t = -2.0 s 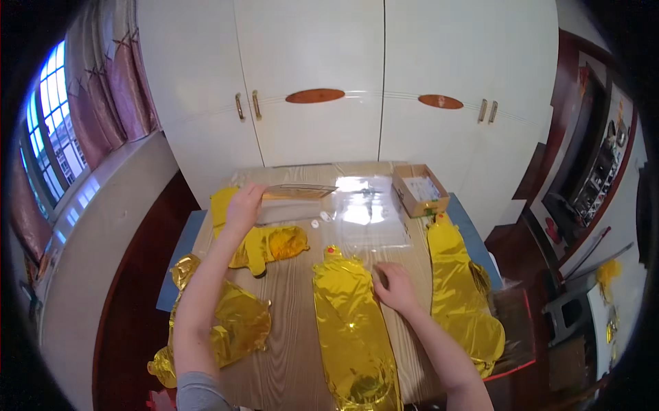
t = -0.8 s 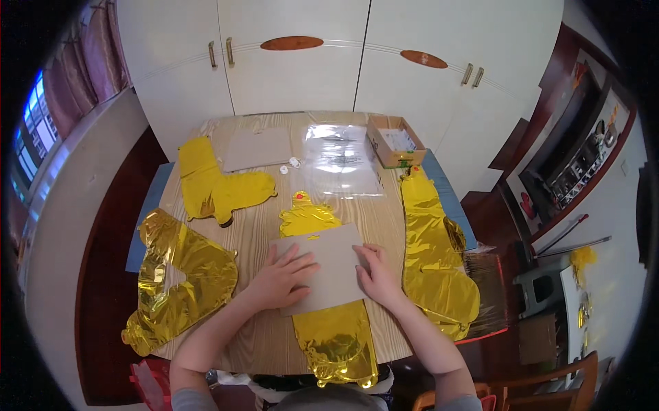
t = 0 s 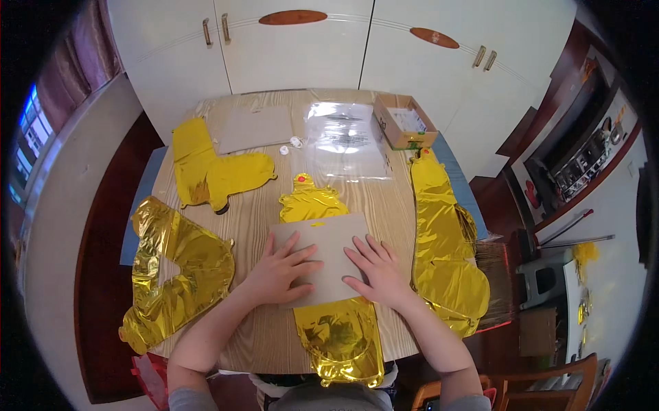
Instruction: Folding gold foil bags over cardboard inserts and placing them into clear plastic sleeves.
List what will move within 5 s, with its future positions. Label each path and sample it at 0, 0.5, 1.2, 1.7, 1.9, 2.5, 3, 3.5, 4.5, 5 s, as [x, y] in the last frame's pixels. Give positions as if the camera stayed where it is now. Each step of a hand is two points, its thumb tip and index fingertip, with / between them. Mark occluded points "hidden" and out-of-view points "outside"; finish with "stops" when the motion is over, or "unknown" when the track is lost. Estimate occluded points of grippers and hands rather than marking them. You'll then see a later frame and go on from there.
cardboard insert printed FALL: [323, 259] [324, 258] [323, 258] [323, 258] [323, 257] [323, 257] [323, 257] [322, 257] [328, 257] [283, 233]
long gold foil balloon: [334, 312] [334, 312] [334, 312] [334, 312] [334, 312] [334, 312] [334, 312] [334, 312] [337, 314] [328, 250]

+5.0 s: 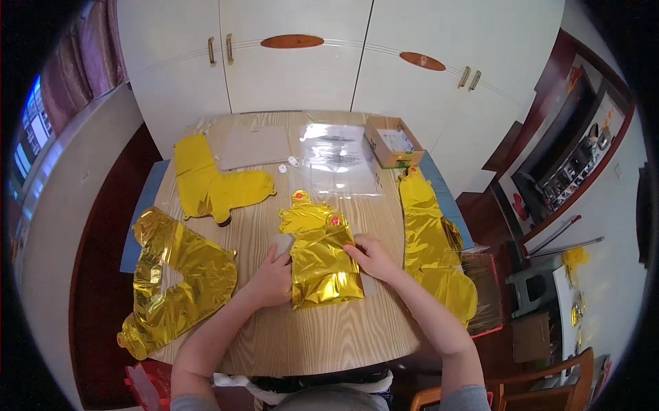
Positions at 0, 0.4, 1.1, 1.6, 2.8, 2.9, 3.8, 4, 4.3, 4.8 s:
cardboard insert printed FALL: [282, 245] [353, 241] [312, 281] [313, 281] [309, 284] [309, 283] [308, 297] [305, 303] stops
long gold foil balloon: [323, 262] [322, 263] [317, 279] [317, 278] [313, 278] [313, 277] [311, 287] [308, 293] stops
left hand: [301, 286]/[308, 266] [296, 287]/[306, 268] [294, 330]/[301, 303] [296, 316]/[286, 307] [348, 358]/[328, 315] [350, 357]/[330, 315] [354, 361]/[337, 319] [350, 358]/[329, 318] [344, 344]/[311, 312] [347, 347]/[311, 312]
right hand: [346, 254]/[347, 245] [349, 307]/[356, 256] [348, 323]/[354, 279] [348, 320]/[354, 279] [346, 310]/[351, 280] [345, 310]/[350, 280] [322, 269]/[330, 254] [326, 280]/[331, 261] [336, 327]/[332, 260] [334, 298]/[333, 253]

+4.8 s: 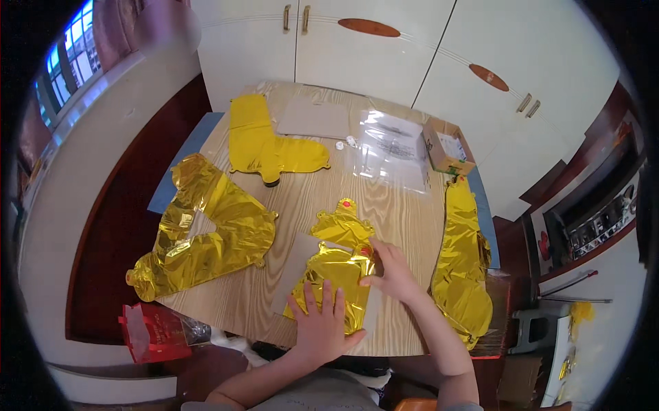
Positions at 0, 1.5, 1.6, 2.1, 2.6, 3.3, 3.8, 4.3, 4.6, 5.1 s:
cardboard insert printed FALL: [329, 284] [329, 301] [332, 301] [353, 288] [420, 244] stops
long gold foil balloon: [338, 273] [332, 289] [334, 289] [334, 294] [331, 287] stops
left hand: [362, 334]/[337, 291] [356, 376]/[366, 343] [355, 377]/[367, 343] [354, 376]/[365, 342] [351, 377]/[363, 342] [347, 377]/[360, 341] [346, 377]/[359, 341] [347, 378]/[365, 343] stops
right hand: [361, 283]/[373, 239] [366, 268]/[370, 258] [373, 268]/[376, 261] [393, 263]/[387, 249] [462, 254]/[464, 246] [354, 286]/[360, 277] [354, 284]/[355, 270] [350, 318]/[338, 298] [347, 293]/[336, 273] [306, 309]/[288, 295]

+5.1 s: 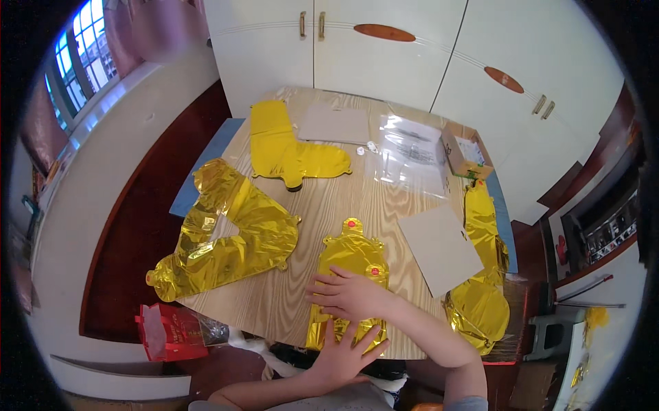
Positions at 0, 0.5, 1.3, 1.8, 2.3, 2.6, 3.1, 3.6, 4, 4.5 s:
long gold foil balloon: [349, 288] [348, 290] [352, 290] [352, 289] [350, 288] [351, 291] [348, 291] [349, 291] [362, 293] [365, 293]
left hand: [368, 380]/[388, 344] [372, 380]/[379, 340] [358, 376]/[355, 335] [364, 379]/[375, 341] [365, 380]/[373, 344] [361, 381]/[358, 335] [347, 379]/[351, 341] [336, 372]/[319, 328] [346, 372]/[332, 328] [349, 372]/[331, 329]

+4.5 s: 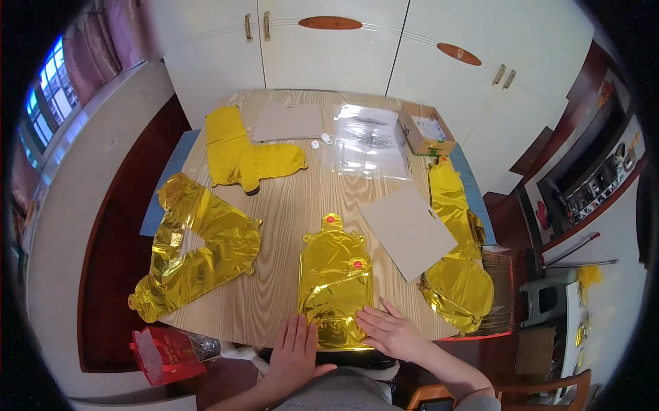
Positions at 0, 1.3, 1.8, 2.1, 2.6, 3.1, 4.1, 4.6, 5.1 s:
cardboard insert printed FALL: [408, 230] [404, 229] [394, 226] [397, 216] [341, 328] [335, 329] [336, 323] stops
long gold foil balloon: [336, 287] [337, 287] [336, 287] [338, 288] [337, 264] [337, 264] [334, 259] stops
left hand: [336, 367]/[309, 327] [329, 363]/[300, 322] [327, 361]/[298, 320] [325, 359]/[301, 321] [282, 319]/[268, 283] [293, 315]/[291, 293] unknown
right hand: [364, 343]/[359, 322] [394, 277]/[397, 242] [408, 246]/[426, 206] [419, 212]/[430, 194] [360, 374]/[343, 358] [346, 372]/[332, 356] [354, 256]/[361, 228] [352, 272]/[357, 261] [355, 275]/[358, 263]

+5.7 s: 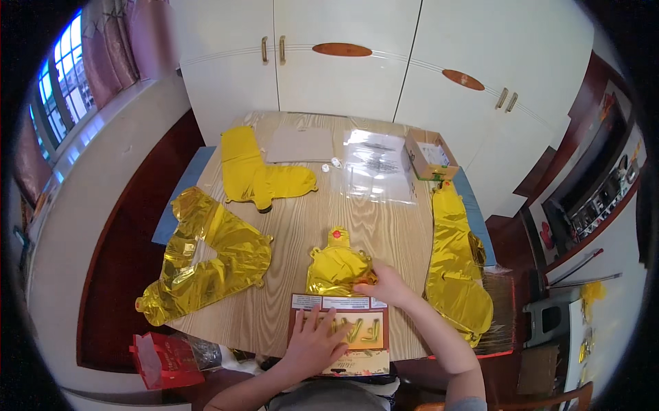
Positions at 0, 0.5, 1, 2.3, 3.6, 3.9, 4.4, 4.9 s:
long gold foil balloon: [339, 273] [341, 270] [344, 271] [341, 277] [339, 275] [337, 274] [337, 291] [340, 276]
right hand: [357, 286]/[362, 273] [309, 307]/[303, 293] [311, 292]/[310, 277] [308, 269]/[319, 231] [365, 286]/[365, 258] [363, 288]/[364, 278] [360, 298]/[358, 290] [359, 285]/[359, 279]

